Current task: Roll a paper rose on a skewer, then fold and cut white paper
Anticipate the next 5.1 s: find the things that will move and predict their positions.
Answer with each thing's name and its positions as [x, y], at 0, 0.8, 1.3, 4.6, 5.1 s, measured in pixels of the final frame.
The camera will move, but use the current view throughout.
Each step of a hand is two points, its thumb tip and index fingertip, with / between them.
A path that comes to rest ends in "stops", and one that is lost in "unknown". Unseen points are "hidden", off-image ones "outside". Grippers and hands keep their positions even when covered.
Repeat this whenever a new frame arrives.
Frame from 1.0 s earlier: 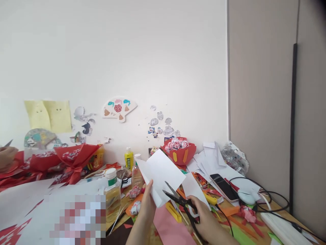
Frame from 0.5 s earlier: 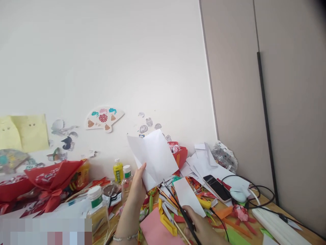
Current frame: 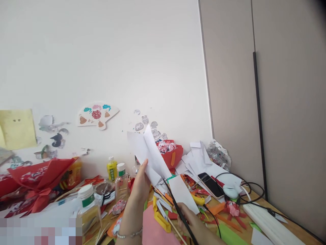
black-handled scissors: [178, 210] [178, 207] [181, 196] [221, 188] [218, 188]
creased white paper sheet: [150, 155] [157, 158] [164, 158] [187, 185] [190, 183]
left hand: [147, 160]/[151, 154] [157, 164]/[148, 156] [158, 172]/[153, 158] [170, 194]/[162, 206] [177, 177]/[180, 195]
right hand: [176, 223]/[172, 212] [183, 220]/[174, 221] [188, 209]/[174, 210] [210, 185]/[205, 182] [206, 185]/[202, 182]

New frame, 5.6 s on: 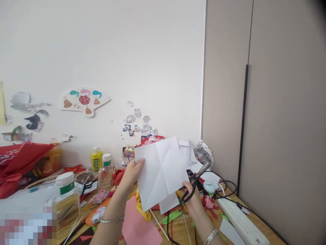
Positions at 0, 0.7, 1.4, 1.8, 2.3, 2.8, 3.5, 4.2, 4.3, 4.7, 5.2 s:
black-handled scissors: [194, 182] [179, 184] [165, 204] [166, 196] [166, 197] [165, 196] stops
creased white paper sheet: [161, 170] [138, 160] [141, 162] [150, 161] stops
left hand: [143, 159]/[145, 160] [115, 156]/[117, 158] [118, 155]/[120, 153] [132, 154]/[130, 150] [135, 156]/[131, 149] [135, 156]/[129, 148] [133, 156]/[128, 147] stops
right hand: [184, 182]/[185, 177] [172, 193]/[171, 185] [162, 218]/[158, 202] [167, 213]/[158, 203] [169, 215]/[157, 207] [164, 214]/[157, 202] [162, 212]/[159, 205] [162, 207]/[161, 204] stops

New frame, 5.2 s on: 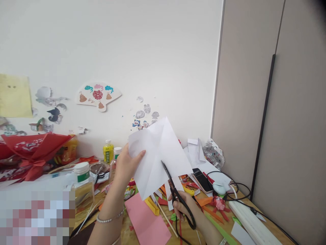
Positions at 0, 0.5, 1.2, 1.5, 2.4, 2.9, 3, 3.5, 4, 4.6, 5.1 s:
black-handled scissors: [174, 191] [176, 189] [176, 190] [176, 190] [178, 189] [177, 190] [177, 190] [179, 190] [181, 191] [182, 194] [178, 194]
creased white paper sheet: [158, 156] [161, 157] [161, 157] [162, 158] [166, 159] [165, 159] [165, 160] [167, 161] [169, 161] [163, 164] [151, 172]
left hand: [143, 150]/[137, 142] [146, 150]/[140, 142] [146, 150]/[139, 143] [147, 151]/[143, 144] [151, 152]/[147, 144] [151, 151]/[147, 143] [152, 152]/[147, 144] [155, 153]/[152, 146] [156, 155]/[153, 146] [155, 154]/[151, 149] [142, 157]/[140, 157]
right hand: [172, 202]/[170, 201] [174, 201]/[171, 199] [172, 203]/[170, 201] [175, 202]/[171, 200] [175, 199]/[171, 198] [173, 201]/[171, 200] [174, 199]/[171, 199] [173, 198]/[171, 197] [176, 194]/[178, 208] [177, 197]/[175, 205] [183, 196]/[169, 210]

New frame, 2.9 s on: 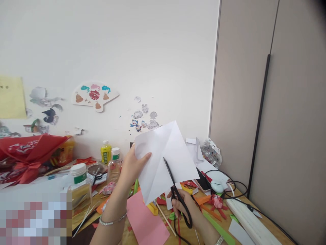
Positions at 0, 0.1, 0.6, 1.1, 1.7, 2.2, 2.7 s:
black-handled scissors: [175, 189] [175, 190] [177, 190] [179, 191] [180, 193] [177, 194] [178, 203]
creased white paper sheet: [163, 159] [163, 160] [165, 161] [167, 161] [161, 164] [149, 172] [154, 176]
left hand: [149, 152]/[145, 143] [150, 152]/[145, 145] [153, 153]/[150, 146] [155, 155]/[151, 146] [153, 154]/[150, 149] [140, 158]/[138, 157] [148, 157]/[147, 156]
right hand: [171, 200]/[170, 200] [172, 199]/[169, 198] [172, 197]/[170, 196] [174, 194]/[177, 207] [175, 196]/[174, 205] [181, 196]/[168, 209] [182, 200]/[165, 214]

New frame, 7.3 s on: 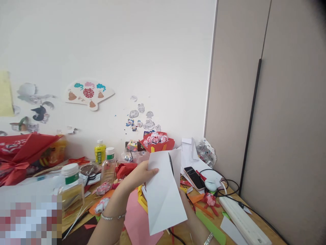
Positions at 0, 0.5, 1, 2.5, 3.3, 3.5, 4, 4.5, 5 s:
black-handled scissors: [173, 170] [174, 190] [175, 209] [154, 227] stops
creased white paper sheet: [165, 194] [165, 198] [151, 182] [157, 191] [158, 194] [158, 194] [158, 194] [158, 197] [158, 198]
white paper offcut half-sheet: [176, 165] [178, 168] [159, 173] stops
left hand: [160, 170]/[160, 169] [158, 173]/[159, 174] [147, 163]/[144, 164] unknown

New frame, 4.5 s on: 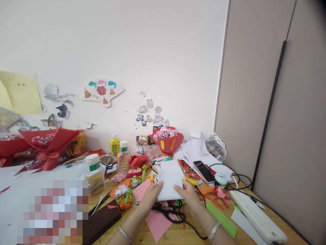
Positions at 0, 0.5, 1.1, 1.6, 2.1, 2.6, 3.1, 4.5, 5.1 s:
creased white paper sheet: [170, 185] [169, 186] [172, 183] [173, 182] [173, 182] [173, 181] [173, 181] [172, 193] [174, 195]
left hand: [165, 180]/[168, 188] [161, 177]/[160, 180] [169, 185]/[167, 189] [171, 189]/[167, 193] [172, 190]/[168, 192] [171, 188]/[168, 191] [171, 187]/[167, 191] [163, 179]/[161, 184] [165, 180]/[162, 185]
right hand: [174, 185]/[173, 182] [173, 186]/[172, 183] [175, 183]/[175, 180] [177, 182]/[176, 179] [177, 182]/[176, 178] [178, 180]/[176, 177] [179, 179]/[176, 177] [178, 179]/[179, 185] [180, 178]/[181, 185]

